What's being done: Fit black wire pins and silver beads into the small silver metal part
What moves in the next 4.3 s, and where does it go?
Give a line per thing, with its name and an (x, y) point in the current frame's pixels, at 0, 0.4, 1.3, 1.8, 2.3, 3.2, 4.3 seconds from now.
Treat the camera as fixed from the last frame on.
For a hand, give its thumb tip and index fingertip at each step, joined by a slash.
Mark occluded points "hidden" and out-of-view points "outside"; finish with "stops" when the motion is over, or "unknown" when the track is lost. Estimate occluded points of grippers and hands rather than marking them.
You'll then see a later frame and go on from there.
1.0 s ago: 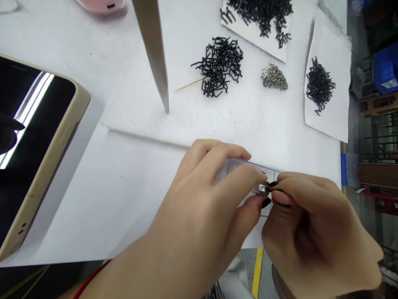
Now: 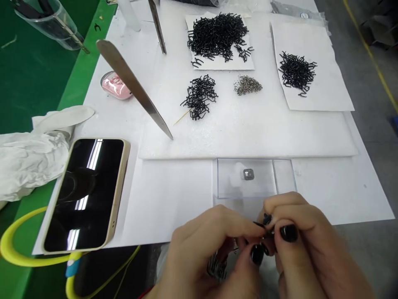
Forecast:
black wire pin: (267, 230) (257, 229) (256, 228) (256, 229) (256, 228) (253, 228) (257, 232)
left hand: (243, 242)/(273, 236) (244, 233)/(257, 239) (240, 230)/(256, 235) (242, 231)/(259, 239) (240, 232)/(258, 239) (239, 231)/(256, 241) (245, 234)/(263, 239)
right hand: (276, 222)/(265, 236) (262, 215)/(261, 234) (256, 220)/(259, 229) (255, 224)/(260, 232) (256, 220)/(264, 232) (255, 222)/(260, 230) (254, 223)/(264, 232)

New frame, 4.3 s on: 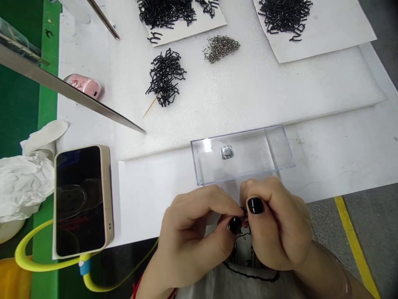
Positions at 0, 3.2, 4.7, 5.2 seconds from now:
long steel tweezers: (65, 89) hidden outside outside

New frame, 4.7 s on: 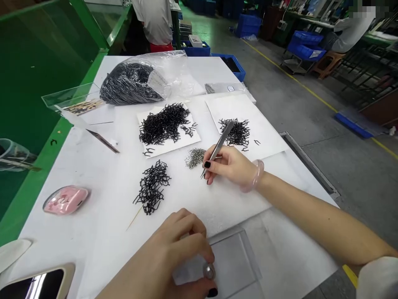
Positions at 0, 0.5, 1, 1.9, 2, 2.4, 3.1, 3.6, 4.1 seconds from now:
long steel tweezers: (218, 148) (229, 143) (230, 146) (231, 147) (230, 147) (230, 153) (220, 215) (223, 210) (223, 211)
left hand: (199, 268)/(212, 268) outside/(216, 272) (206, 297)/(216, 276) (204, 294)/(216, 277) (203, 293)/(215, 277) (202, 295)/(213, 277) (206, 298)/(212, 282) (206, 294)/(211, 286) (204, 293)/(209, 293)
right hand: (198, 162)/(196, 163) (205, 159)/(206, 156) (206, 157)/(209, 154) (206, 157)/(208, 157) (206, 157)/(208, 157) (206, 168)/(212, 166) (213, 267)/(213, 263) (214, 259)/(212, 261) (216, 258)/(212, 260)

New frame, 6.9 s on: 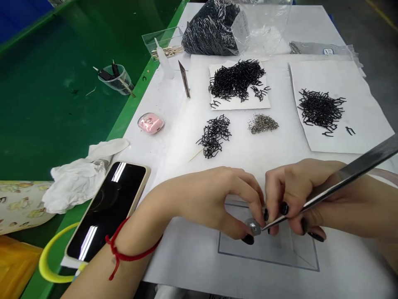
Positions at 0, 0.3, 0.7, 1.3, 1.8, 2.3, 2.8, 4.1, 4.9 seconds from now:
long steel tweezers: (333, 184) (332, 188) (331, 189) (329, 186) (330, 184) (342, 131) (334, 113) (348, 172) (326, 187)
left hand: (252, 245)/(263, 231) (250, 242)/(264, 232) (249, 240)/(261, 233) (250, 240)/(263, 232) (250, 240)/(261, 237) (250, 241)/(266, 235) (244, 241)/(266, 235) (250, 243)/(267, 231) (246, 239)/(269, 233)
right hand: (287, 220)/(296, 226) (282, 220)/(292, 230) (280, 219)/(288, 227) (283, 224)/(290, 226) (282, 222)/(289, 224) (286, 156)/(296, 152) (283, 124)/(288, 123) (295, 218)/(304, 216) (276, 225)/(285, 231)

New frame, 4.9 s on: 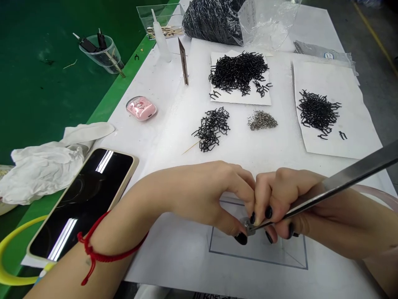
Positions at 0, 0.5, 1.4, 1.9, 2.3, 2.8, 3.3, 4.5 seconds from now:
long steel tweezers: (330, 188) (329, 187) (325, 184) (327, 184) (329, 182) (303, 127) (288, 131) (324, 118)
left hand: (239, 237)/(263, 232) (242, 242)/(262, 231) (244, 240)/(259, 229) (244, 240)/(265, 234) (244, 242)/(261, 236) (244, 241)/(260, 233) (240, 239)/(262, 234) (242, 246)/(263, 225)
right hand: (273, 224)/(286, 232) (275, 223)/(285, 232) (276, 223)/(287, 228) (275, 222)/(285, 227) (279, 224)/(287, 230) (285, 141)/(275, 143) (260, 144)/(260, 142) (280, 120)/(279, 119)

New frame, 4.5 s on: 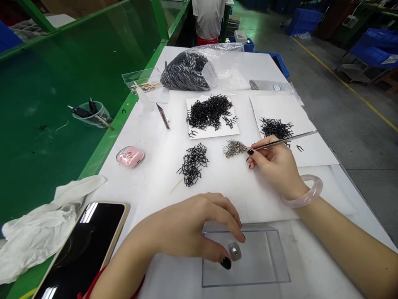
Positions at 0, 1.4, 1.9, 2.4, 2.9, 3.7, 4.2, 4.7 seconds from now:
long steel tweezers: (279, 142) (300, 189) (291, 226) (288, 229) (287, 232) (287, 233) (286, 231) (286, 224)
left hand: (231, 274)/(246, 248) (232, 267)/(247, 259) (232, 262)/(246, 261) (233, 262)/(247, 255) (233, 260)/(246, 253) (233, 261)/(247, 258) (233, 259)/(248, 255) (234, 258)/(250, 259)
right hand: (248, 147)/(249, 146) (260, 215)/(266, 215) (253, 249)/(257, 259) (254, 249)/(255, 257) (255, 253)/(256, 259) (258, 255)/(258, 261) (258, 251)/(258, 258) (262, 253)/(262, 249)

